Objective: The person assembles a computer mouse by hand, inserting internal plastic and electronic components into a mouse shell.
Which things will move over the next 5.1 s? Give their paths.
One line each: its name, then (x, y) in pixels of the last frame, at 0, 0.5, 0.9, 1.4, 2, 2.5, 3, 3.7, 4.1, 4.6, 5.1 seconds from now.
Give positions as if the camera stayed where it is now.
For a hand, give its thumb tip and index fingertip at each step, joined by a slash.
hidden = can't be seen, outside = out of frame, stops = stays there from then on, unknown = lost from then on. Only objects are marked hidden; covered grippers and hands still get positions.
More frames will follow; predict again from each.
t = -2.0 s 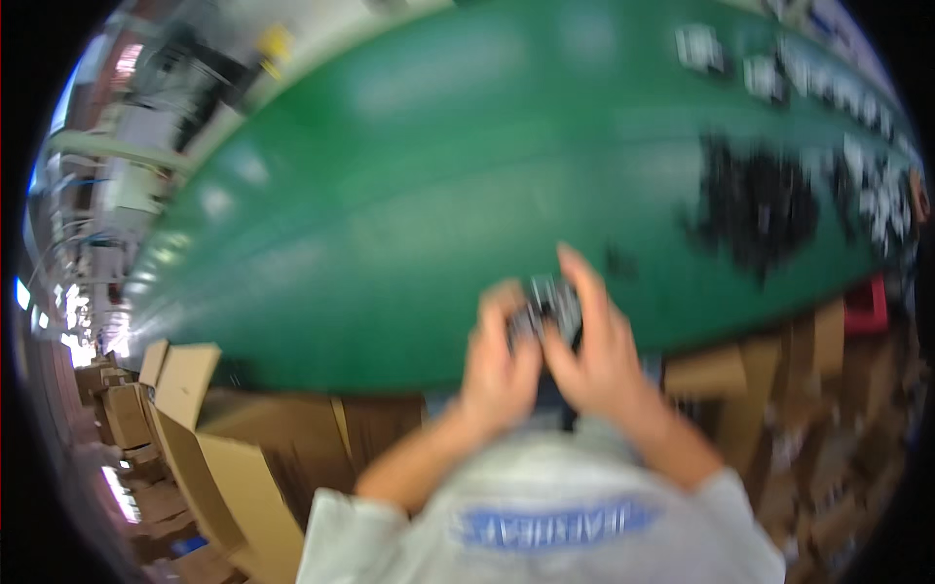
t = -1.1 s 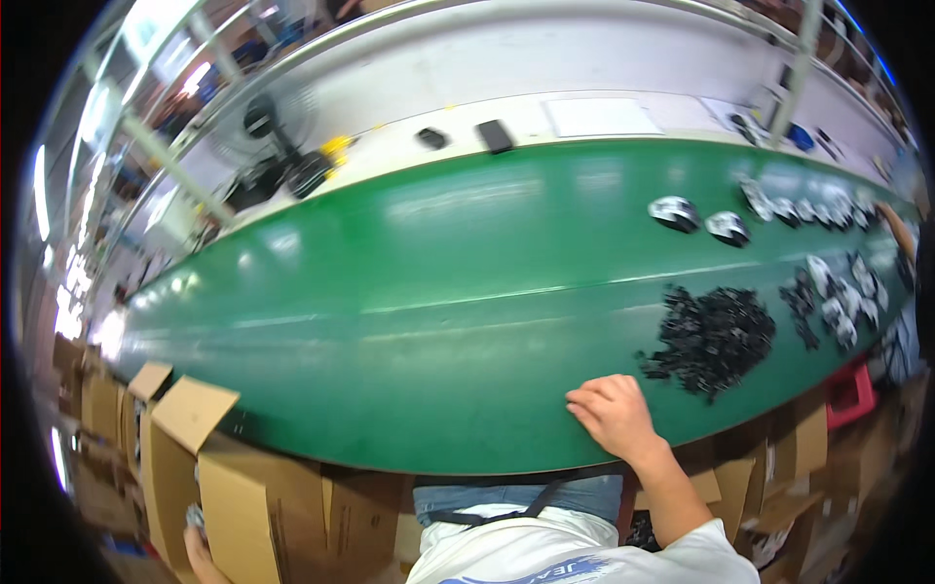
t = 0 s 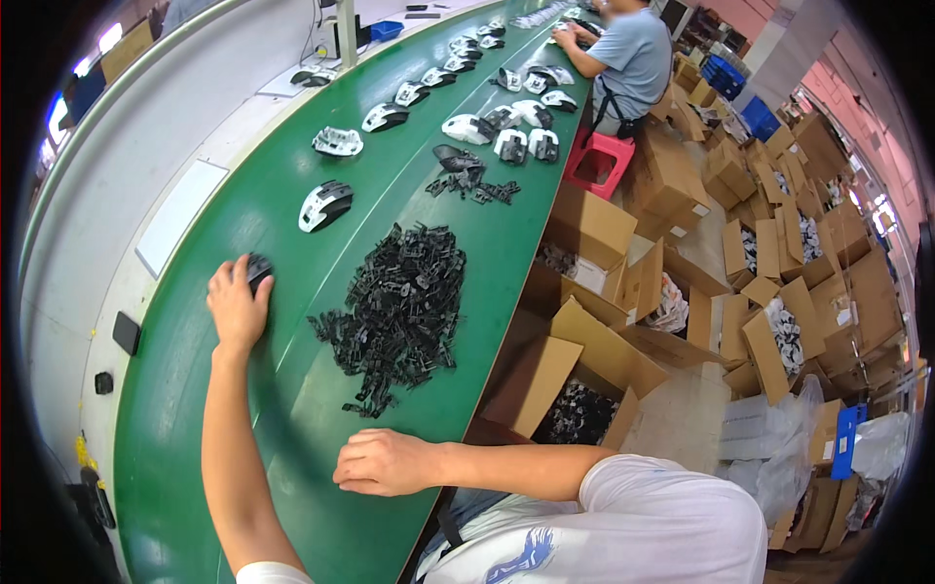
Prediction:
black and white mouse shell: (254, 272) (274, 525) (323, 568) (334, 562) (337, 560) (328, 548) (330, 548) (336, 544) (340, 553) (341, 548) (333, 572)
small black plastic bracket: hidden (341, 523) (319, 569) (337, 565) (333, 562) (330, 546) (329, 549) (333, 545) (338, 553) (337, 548) (331, 574)
left hand: (265, 283)/(245, 254) (242, 537)/(256, 501) (299, 583)/(301, 537) (314, 578)/(315, 527) (306, 573)/(315, 526) (346, 562)/(315, 531) (338, 553)/(322, 539) (343, 551)/(326, 535) (348, 559)/(330, 545) (349, 556)/(333, 540) (309, 583)/(307, 543)
right hand: (349, 488)/(347, 480) (350, 519)/(348, 511) (338, 560)/(331, 560) (342, 546)/(339, 547) (365, 551)/(332, 547) (336, 540)/(301, 505) (350, 548)/(306, 519) (350, 541)/(300, 516) (357, 550)/(302, 520) (356, 544)/(301, 506) (389, 563)/(351, 578)

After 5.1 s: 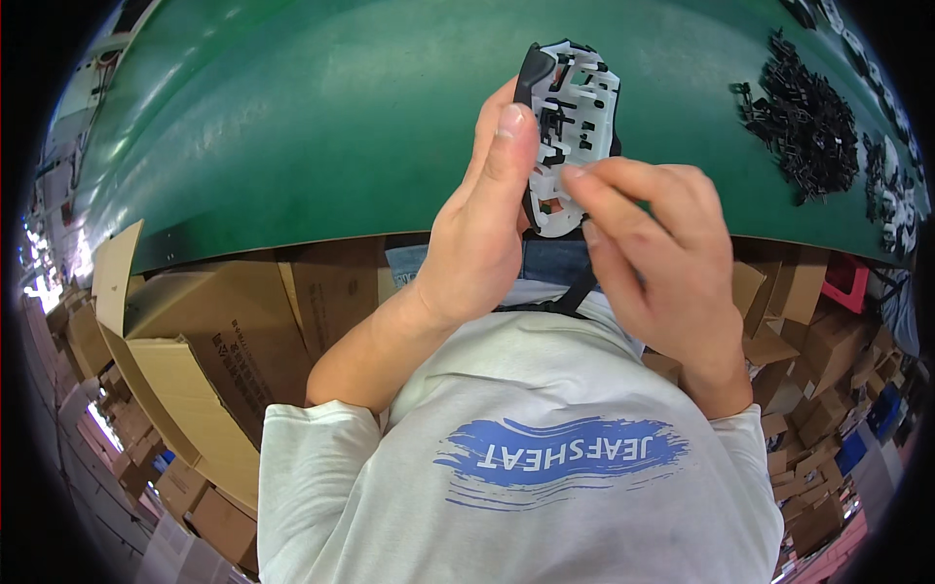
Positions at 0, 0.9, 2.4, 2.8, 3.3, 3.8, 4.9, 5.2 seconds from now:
black and white mouse shell: (567, 137) (583, 92) (150, 223) (159, 386) hidden hidden hidden hidden
black and white mouse shell: hidden hidden outside outside outside outside (609, 86) (620, 100)
small black plastic bracket: (552, 134) (569, 85) hidden hidden hidden hidden hidden hidden
small black plastic bracket: hidden hidden hidden hidden (697, 69) (707, 68) (637, 122) (632, 135)
left hand: (495, 100)/(550, 74) (533, 72)/(551, 32) (207, 236)/(81, 219) (150, 379)/(148, 380) (71, 377)/(71, 378) unknown
right hand: (608, 225)/(579, 177) (614, 173)/(598, 128) (684, 79)/(678, 64) (702, 79)/(697, 60) (695, 78)/(700, 55) (696, 80)/(703, 56) (655, 134)/(664, 113) (654, 141)/(664, 121)

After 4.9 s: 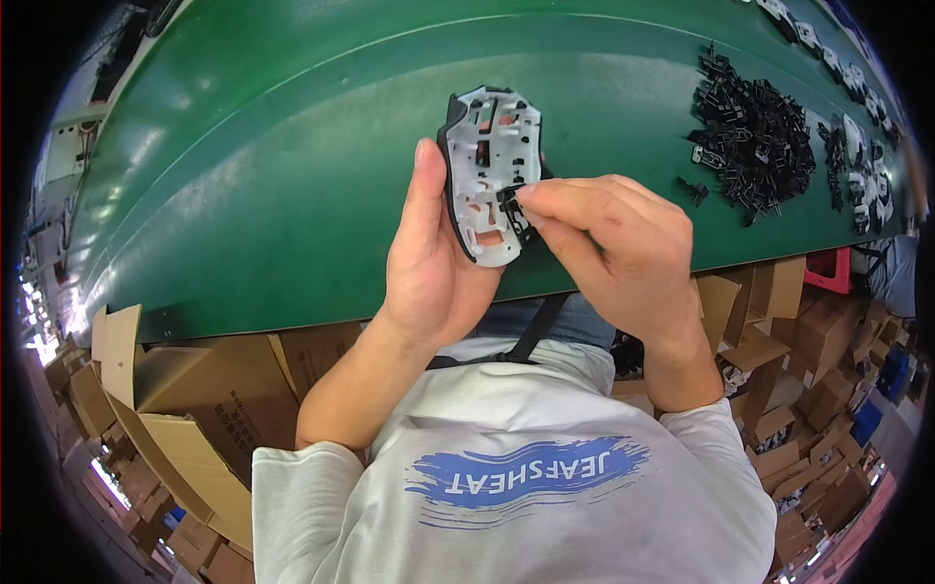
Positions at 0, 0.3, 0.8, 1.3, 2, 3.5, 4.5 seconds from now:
black and white mouse shell: (492, 175) (500, 190) (508, 210) (512, 218) (506, 210) (479, 217) hidden
small black plastic bracket: (514, 209) (512, 222) (509, 210) (507, 206) (508, 203) (475, 213) hidden
left hand: (401, 149)/(498, 122) (404, 164)/(502, 140) (431, 179)/(518, 152) (451, 187)/(522, 166) (495, 235)/(495, 177) (441, 251)/(433, 192) (91, 371)/(83, 367)
right hand: (537, 213)/(536, 197) (538, 220)/(537, 204) (539, 206)/(539, 200) (534, 211)/(541, 208) (544, 210)/(550, 143) (516, 266)/(548, 121) (616, 170)/(616, 125)

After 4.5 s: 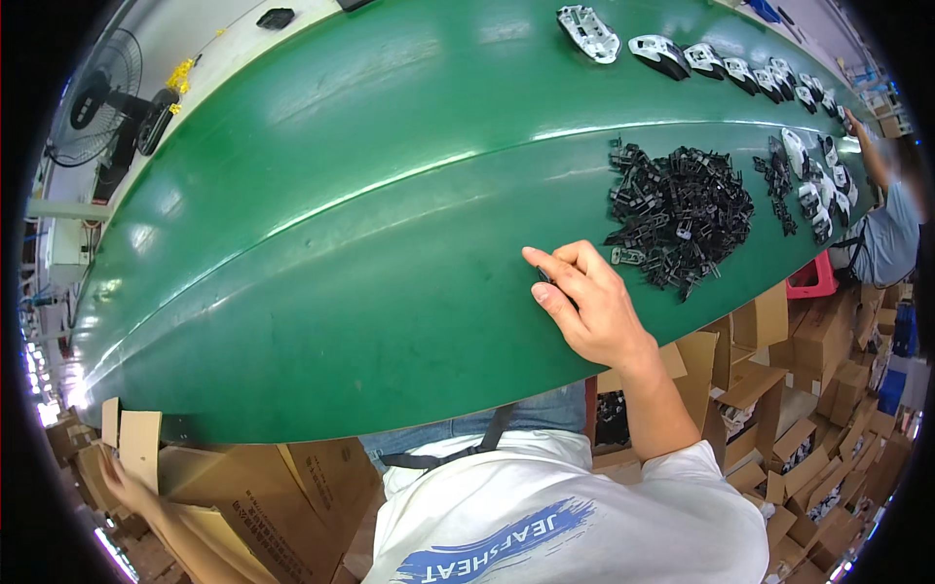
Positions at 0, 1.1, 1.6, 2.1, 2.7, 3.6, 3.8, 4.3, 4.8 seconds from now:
black and white mouse shell: (587, 32) (354, 178) (371, 314) (384, 390) (414, 388) (412, 382) (411, 376) (393, 378) (395, 380)
small black plastic bracket: hidden (539, 267) (523, 316) (406, 380) (418, 377) (429, 362) (432, 355) (404, 362) (406, 361)
left hand: (114, 444)/(105, 438) (356, 171)/(355, 158) (405, 322)/(383, 290) (359, 353)/(409, 304) (390, 362)/(426, 315) (419, 377)/(424, 317) (429, 369)/(426, 325) (410, 371)/(401, 332) (410, 368)/(397, 334)
right hand: (540, 293)/(536, 254) (554, 265)/(554, 242) (536, 317)/(528, 288) (435, 371)/(436, 334) (441, 358)/(437, 339) (455, 361)/(450, 297) (452, 363)/(447, 308) (433, 370)/(405, 315) (434, 367)/(410, 304)

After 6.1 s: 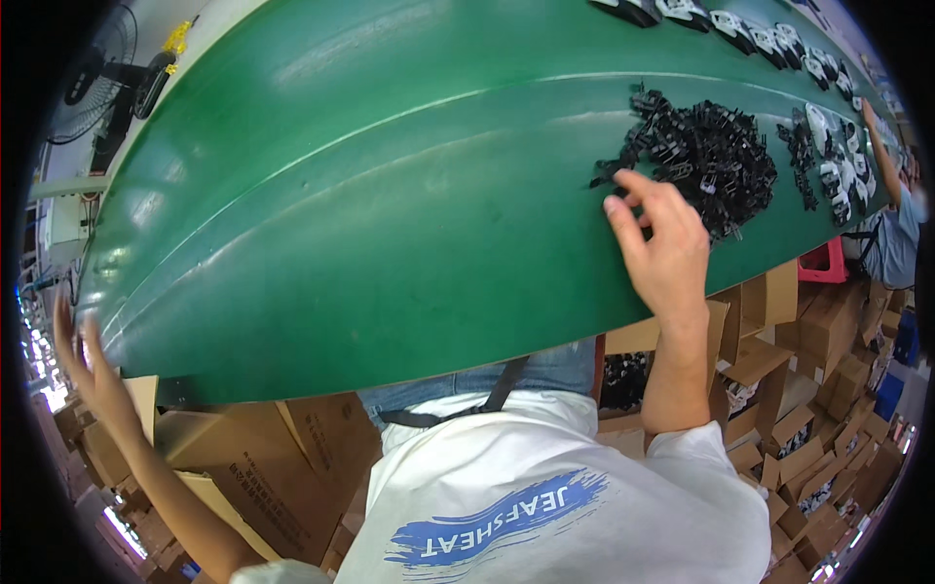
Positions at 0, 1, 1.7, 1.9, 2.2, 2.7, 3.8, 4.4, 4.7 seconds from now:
black and white mouse shell: (625, 9) (427, 127) (433, 292) (439, 312) (451, 314) (445, 323) (459, 299) stops
small black plastic bracket: (608, 175) (586, 242) (451, 296) (451, 305) (452, 302) (452, 306) (462, 294) stops
left hand: (86, 326)/(67, 305) (411, 92)/(435, 86) (369, 250)/(455, 225) (382, 270)/(468, 261) (399, 273)/(470, 254) (380, 269)/(470, 249) (445, 311)/(442, 273) stops
right hand: (616, 205)/(624, 183) (610, 237)/(614, 208) (471, 296)/(469, 269) (465, 294)/(464, 293) (462, 298)/(461, 293) (483, 324)/(466, 292) (473, 316)/(480, 244) (475, 315)/(492, 239) (472, 312)/(496, 231)

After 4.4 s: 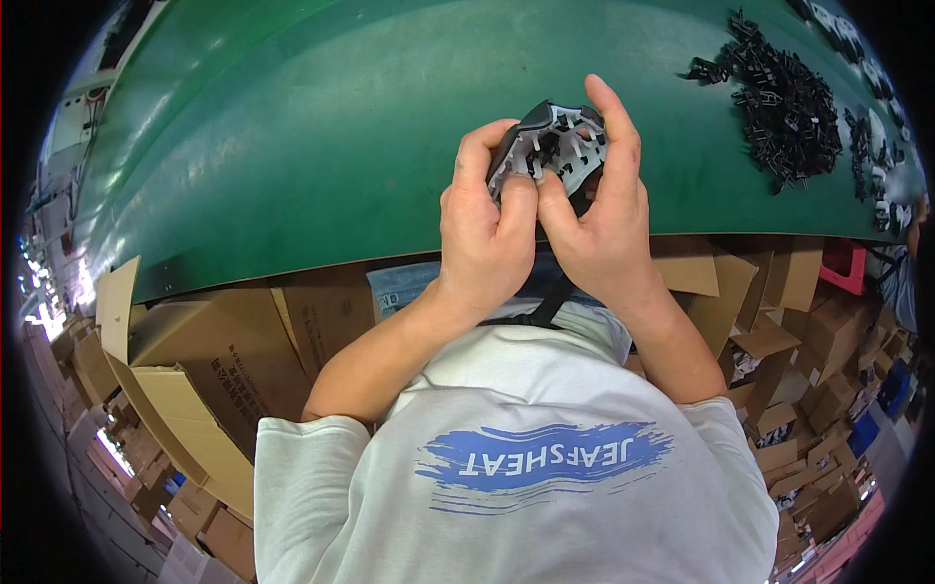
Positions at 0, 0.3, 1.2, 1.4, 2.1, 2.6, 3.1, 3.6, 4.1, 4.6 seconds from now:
black and white mouse shell: (548, 153) (547, 146) (142, 416) hidden hidden hidden hidden hidden hidden hidden
black and white mouse shell: hidden hidden hidden hidden hidden outside (608, 87) (577, 114) (542, 112) (528, 142)
small black plastic bracket: hidden hidden hidden (698, 94) (667, 89) (692, 105) (595, 97) (566, 114) (551, 117) (532, 143)
small black plastic bracket: hidden hidden (709, 59) (695, 64) (692, 71) stops
left hand: (515, 172)/(514, 128) (513, 166)/(513, 125) (140, 418)/(144, 410) (140, 406)/(145, 399) unknown
right hand: (553, 177)/(592, 91) (551, 171)/(603, 79) (694, 89)/(708, 73) (692, 102)/(706, 88) (673, 104)/(687, 95) (702, 114)/(706, 98) (614, 95)/(633, 93) (610, 127)/(633, 58) (585, 141)/(609, 58) (541, 177)/(586, 50)

